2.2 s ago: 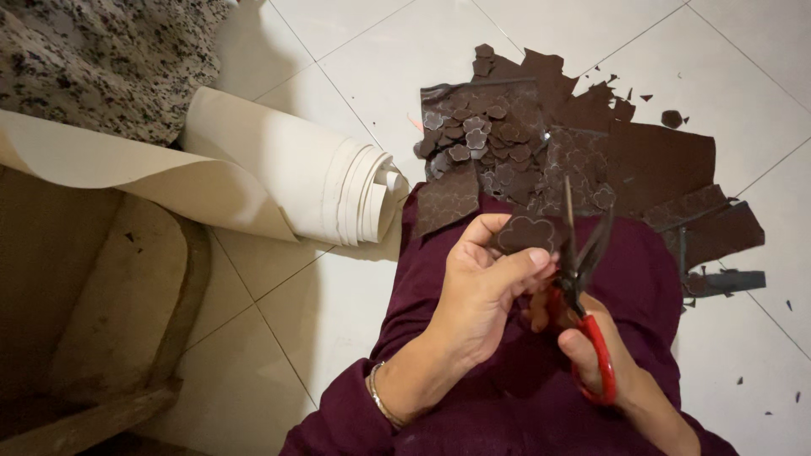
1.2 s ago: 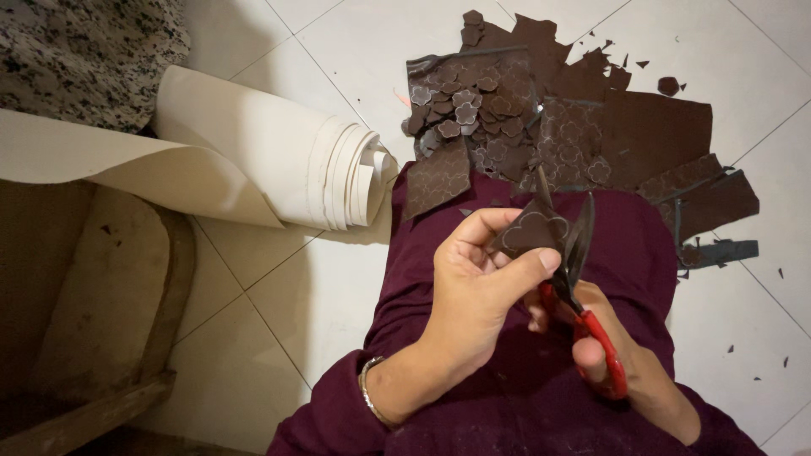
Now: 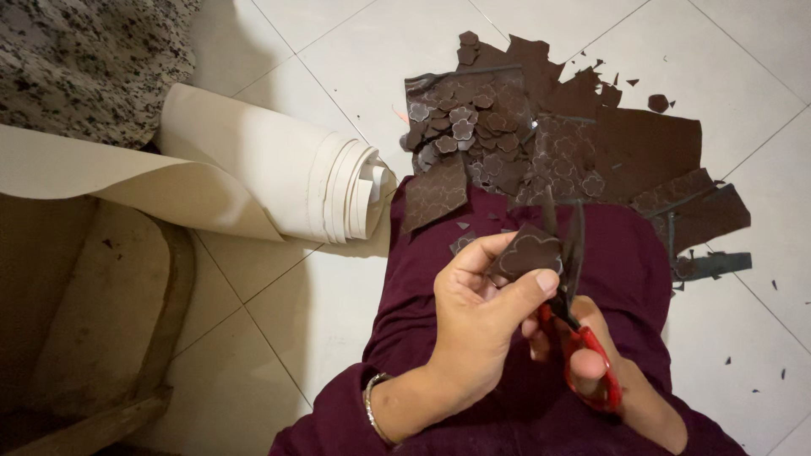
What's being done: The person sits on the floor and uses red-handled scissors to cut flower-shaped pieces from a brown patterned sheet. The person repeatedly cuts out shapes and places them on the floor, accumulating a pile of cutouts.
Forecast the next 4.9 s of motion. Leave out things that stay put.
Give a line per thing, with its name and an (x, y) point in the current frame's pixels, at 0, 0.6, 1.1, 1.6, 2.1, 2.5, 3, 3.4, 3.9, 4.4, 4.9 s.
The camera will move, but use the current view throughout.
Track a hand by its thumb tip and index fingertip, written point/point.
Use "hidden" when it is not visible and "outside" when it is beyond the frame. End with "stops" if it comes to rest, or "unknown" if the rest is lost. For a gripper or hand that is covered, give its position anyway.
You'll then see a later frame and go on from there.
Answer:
red-handled scissors: (564, 310) (563, 304) (575, 303) (578, 306) (576, 306) (573, 310) (581, 313) (585, 314) (593, 312) (588, 323) (583, 324)
small brown piece with flower outline: (530, 253) (512, 247) (536, 259) (538, 264) (539, 266) (539, 266) (537, 265) (532, 264) (535, 267) (530, 276) (528, 275)
left hand: (547, 275)/(538, 245) (527, 263)/(525, 243) (550, 282)/(545, 269) (549, 285)/(542, 268) (551, 288)/(540, 273) (548, 290)/(544, 277) (548, 287)/(547, 269) (542, 286)/(541, 267) (546, 281)/(545, 284) (547, 286)/(534, 291) (544, 285)/(532, 290)
right hand: (548, 327)/(533, 328) (583, 345)/(550, 342) (621, 371)/(547, 332) (626, 379)/(549, 334) (623, 374)/(553, 336) (625, 369)/(554, 343) (632, 365)/(577, 345) (632, 369)/(583, 350) (642, 362)/(543, 306) (662, 388)/(559, 345) (655, 380)/(567, 364)

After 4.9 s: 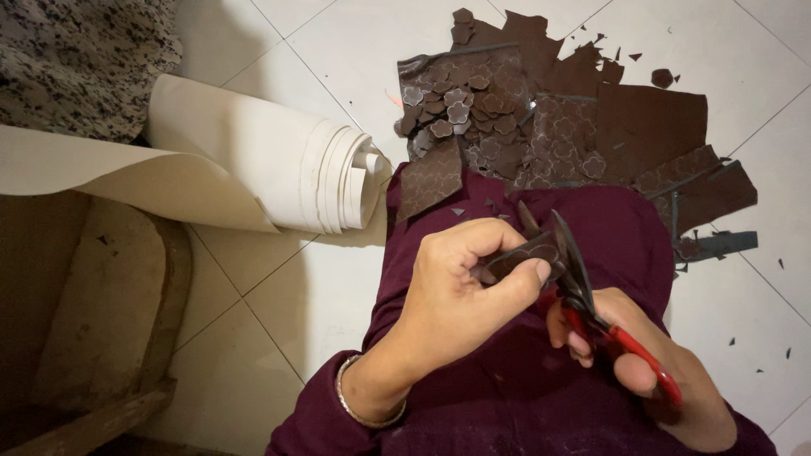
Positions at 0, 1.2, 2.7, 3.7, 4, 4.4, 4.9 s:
red-handled scissors: (582, 307) (594, 283) (587, 294) (585, 290) (653, 246) (649, 244) (578, 269)
small brown piece with flower outline: (522, 258) (532, 242) (534, 247) (532, 238) (542, 263) (569, 251) (534, 227)
left hand: (539, 268)/(527, 273) (540, 261)/(537, 246) (546, 262)/(529, 270) (552, 251)/(526, 261) (563, 279)/(558, 262) (559, 253)/(552, 241) (544, 238)/(528, 213)
right hand: (654, 361)/(567, 347) (645, 338)/(569, 285) (636, 346)/(552, 305) (652, 344)/(590, 328) (600, 287)/(584, 260) (588, 279)/(570, 258) (599, 331)/(538, 283)

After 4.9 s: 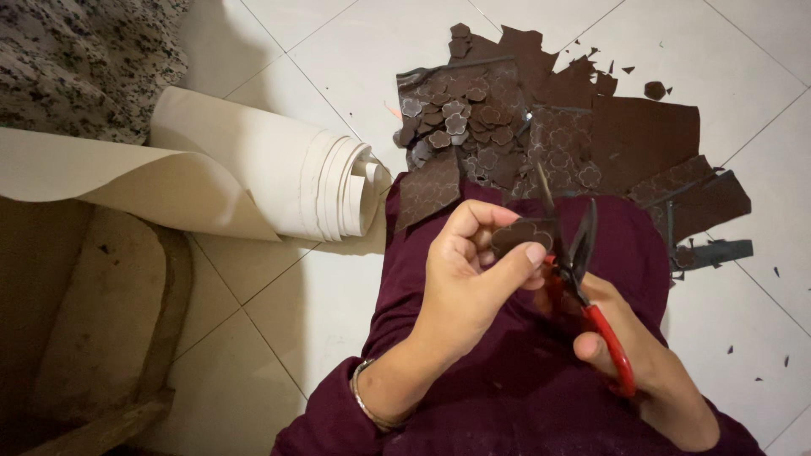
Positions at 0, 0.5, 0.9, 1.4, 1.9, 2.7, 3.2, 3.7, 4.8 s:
red-handled scissors: (572, 279) (568, 291) (572, 296) (577, 296) (570, 295) (576, 282) (571, 220) (584, 194) (564, 216)
small brown piece with flower outline: (526, 237) (526, 246) (526, 248) (528, 247) (530, 244) (513, 234) (499, 204) (526, 212) (456, 119)
left hand: (536, 248)/(520, 223) (541, 261)/(526, 225) (541, 268)/(524, 229) (541, 265)/(521, 224) (543, 260)/(528, 224) (526, 253)/(517, 218) (497, 199)/(492, 195) (500, 203)/(510, 213) (462, 243)/(458, 208)
right hand: (591, 339)/(534, 293) (611, 357)/(546, 317) (621, 345)/(551, 288) (623, 348)/(554, 295) (623, 349)/(547, 320) (633, 326)/(567, 316) (547, 243)/(535, 239) (544, 221)/(545, 222) (540, 231)/(532, 236)

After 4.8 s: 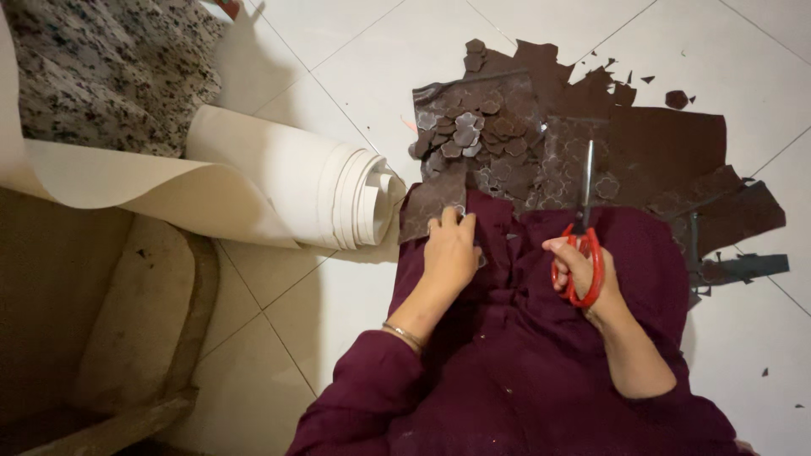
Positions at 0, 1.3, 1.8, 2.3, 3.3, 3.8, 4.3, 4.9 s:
red-handled scissors: (580, 228) (615, 236) (607, 253) (567, 285) (565, 305) (565, 308) (568, 312) (586, 310)
small brown piece with flower outline: (449, 203) (544, 246) (525, 244) (523, 238) (526, 252) stops
left hand: (476, 254)/(471, 220) (539, 260)/(533, 252) (530, 251)/(524, 241) (529, 251)/(517, 244) (537, 264)/(523, 258) (537, 266)/(524, 258) (538, 268)/(525, 260) (535, 274)/(525, 260)
right hand: (555, 243)/(548, 248) (568, 268)/(565, 271) (589, 302)/(558, 260) (576, 350)/(532, 300) (596, 367)/(532, 324) (603, 371)/(533, 322) (603, 369)/(548, 332) (632, 369)/(583, 342)

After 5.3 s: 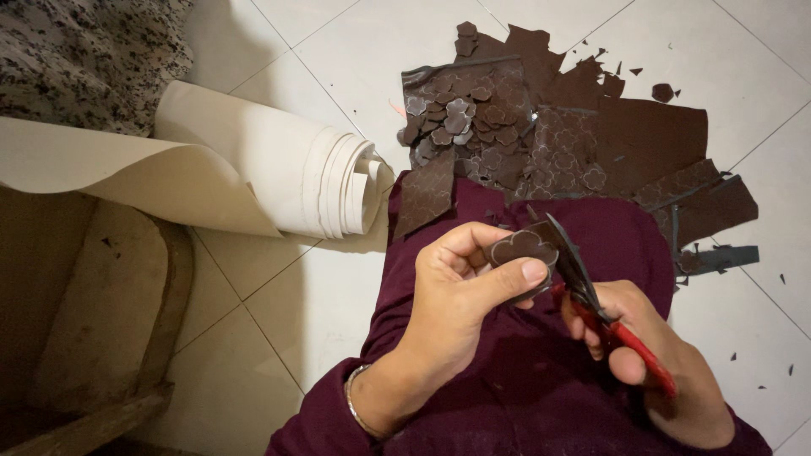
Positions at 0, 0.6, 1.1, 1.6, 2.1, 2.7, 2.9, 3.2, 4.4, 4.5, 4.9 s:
red-handled scissors: (588, 301) (579, 304) (576, 299) (584, 301) (567, 298) (584, 295) (583, 295) (584, 294) (604, 183) (602, 181) (556, 251)
small brown piece with flower outline: (525, 251) (523, 256) (522, 256) (523, 256) (521, 246) (523, 248) (518, 244) (514, 237) (524, 216) (522, 214) (502, 209)
left hand: (533, 263)/(524, 249) (534, 270)/(528, 253) (530, 269)/(527, 255) (526, 262)/(518, 258) (529, 251)/(521, 249) (529, 253)/(523, 252) (524, 247)/(516, 248) (520, 243)/(517, 240) (524, 233)/(518, 219) (518, 227)/(517, 224) (503, 219)/(500, 216)
right hand: (648, 360)/(587, 335) (638, 372)/(558, 306) (640, 368)/(570, 333) (649, 361)/(585, 335) (554, 319)/(536, 326) (652, 354)/(587, 338) (652, 349)/(588, 338) (655, 342)/(593, 339) (554, 219)/(556, 206) (557, 217)/(554, 204) (567, 302)/(518, 251)

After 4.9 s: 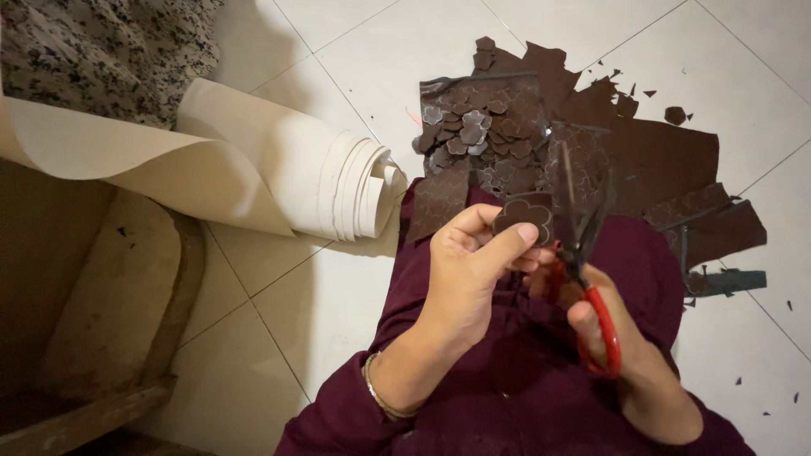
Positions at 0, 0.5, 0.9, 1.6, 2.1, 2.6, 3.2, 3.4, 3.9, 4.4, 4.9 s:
red-handled scissors: (573, 263) (568, 280) (569, 286) (577, 300) (585, 305) (582, 299) (580, 305) (579, 306) (580, 300) (591, 299) (588, 302)
small brown piece with flower outline: (525, 219) (538, 225) (543, 231) (545, 236) (548, 240) (549, 246) (548, 249) (547, 250) (540, 243) (557, 255) (559, 261)
left hand: (526, 228)/(522, 225) (550, 239)/(535, 234) (552, 244)/(537, 244) (553, 252)/(541, 248) (555, 254)/(544, 250) (558, 263)/(544, 255) (557, 266)/(548, 258) (557, 266)/(548, 258) (553, 260)/(546, 250) (566, 269)/(562, 270) (571, 276)/(560, 284)
right hand: (584, 312)/(532, 262) (581, 339)/(531, 304) (592, 342)/(532, 309) (622, 346)/(540, 297) (635, 350)/(563, 329) (626, 359)/(545, 323) (626, 359)/(557, 332) (624, 355)/(571, 345) (590, 333)/(576, 341) (631, 367)/(541, 304) (629, 368)/(553, 314)

